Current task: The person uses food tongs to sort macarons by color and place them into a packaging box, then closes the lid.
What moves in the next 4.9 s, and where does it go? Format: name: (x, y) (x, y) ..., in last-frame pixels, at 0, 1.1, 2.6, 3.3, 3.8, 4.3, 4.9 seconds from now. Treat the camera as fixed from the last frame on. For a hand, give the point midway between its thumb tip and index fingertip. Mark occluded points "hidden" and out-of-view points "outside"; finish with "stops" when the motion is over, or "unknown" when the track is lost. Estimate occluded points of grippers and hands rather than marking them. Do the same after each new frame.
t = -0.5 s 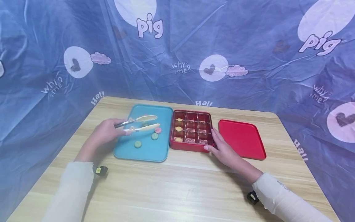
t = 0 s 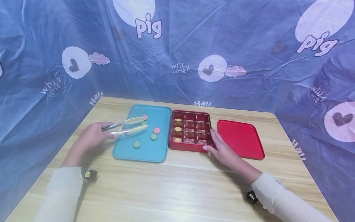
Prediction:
metal tongs with cream tips: (124, 127) (124, 128) (135, 123) (152, 127) (162, 130) (167, 132) (166, 131)
green macaron: (144, 124) (145, 124) (160, 120) (176, 125) (186, 130) (191, 133) (191, 141)
left hand: (117, 129) (117, 131) (130, 125) (144, 127) (156, 131) (160, 132) (160, 132)

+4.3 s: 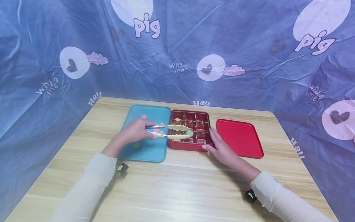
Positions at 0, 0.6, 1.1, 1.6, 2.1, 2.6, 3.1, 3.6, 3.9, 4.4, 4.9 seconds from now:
metal tongs with cream tips: (166, 131) (165, 131) (159, 129) (147, 132) (135, 137) (130, 139) (130, 140) (130, 140) (130, 140) (129, 139) (135, 133)
green macaron: (190, 133) (190, 141) stops
green macaron: (153, 136) (153, 136) (153, 136) (153, 136) (153, 136) (153, 136) (153, 136) (153, 137) (154, 136) (154, 134) (160, 130)
left hand: (159, 131) (159, 131) (152, 129) (138, 132) (129, 138) (122, 141) (122, 140) (122, 142) (123, 142) (121, 140) (127, 135)

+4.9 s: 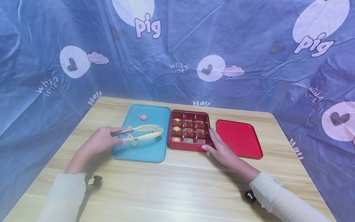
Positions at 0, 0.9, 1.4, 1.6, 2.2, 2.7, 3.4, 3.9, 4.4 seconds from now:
metal tongs with cream tips: (135, 133) (148, 126) (157, 125) (161, 124) (167, 123) (168, 123) (165, 123) (148, 127) (133, 136)
green macaron: (160, 130) (172, 125) (181, 124) (184, 124) (190, 124) (191, 129) stops
left hand: (127, 135) (140, 127) (150, 124) (156, 124) (162, 124) (163, 124) (160, 124) (140, 128) (125, 137)

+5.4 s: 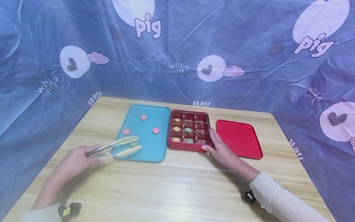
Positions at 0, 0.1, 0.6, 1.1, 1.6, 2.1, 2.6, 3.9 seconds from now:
metal tongs with cream tips: (112, 150) (110, 151) (108, 151) (107, 151) (107, 150) (112, 145) (123, 138) (145, 125)
green macaron: (134, 144) (134, 144) (134, 144) (133, 143) (134, 142) (139, 137) (148, 132) (169, 123)
left hand: (104, 152) (103, 153) (100, 153) (100, 154) (99, 154) (105, 147) (116, 140) (137, 126)

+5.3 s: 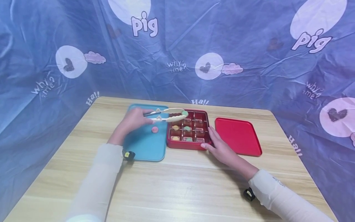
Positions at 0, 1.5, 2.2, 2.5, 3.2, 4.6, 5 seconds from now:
metal tongs with cream tips: (163, 115) (161, 116) (146, 122) (139, 127) (133, 134) stops
left hand: (157, 116) (155, 117) (138, 124) (132, 128) (126, 136) stops

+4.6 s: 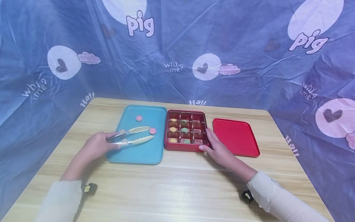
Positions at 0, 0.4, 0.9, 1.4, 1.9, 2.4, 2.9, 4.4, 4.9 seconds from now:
metal tongs with cream tips: (129, 137) (130, 137) (130, 137) (131, 137) (131, 137) (129, 134) (136, 129) (175, 132) (178, 132)
pink macaron: (153, 131) (153, 132) (154, 132) (153, 132) (153, 132) (154, 129) (161, 126) (198, 134) (200, 135)
left hand: (122, 139) (124, 139) (124, 139) (125, 138) (125, 138) (123, 136) (128, 132) (168, 132) (173, 132)

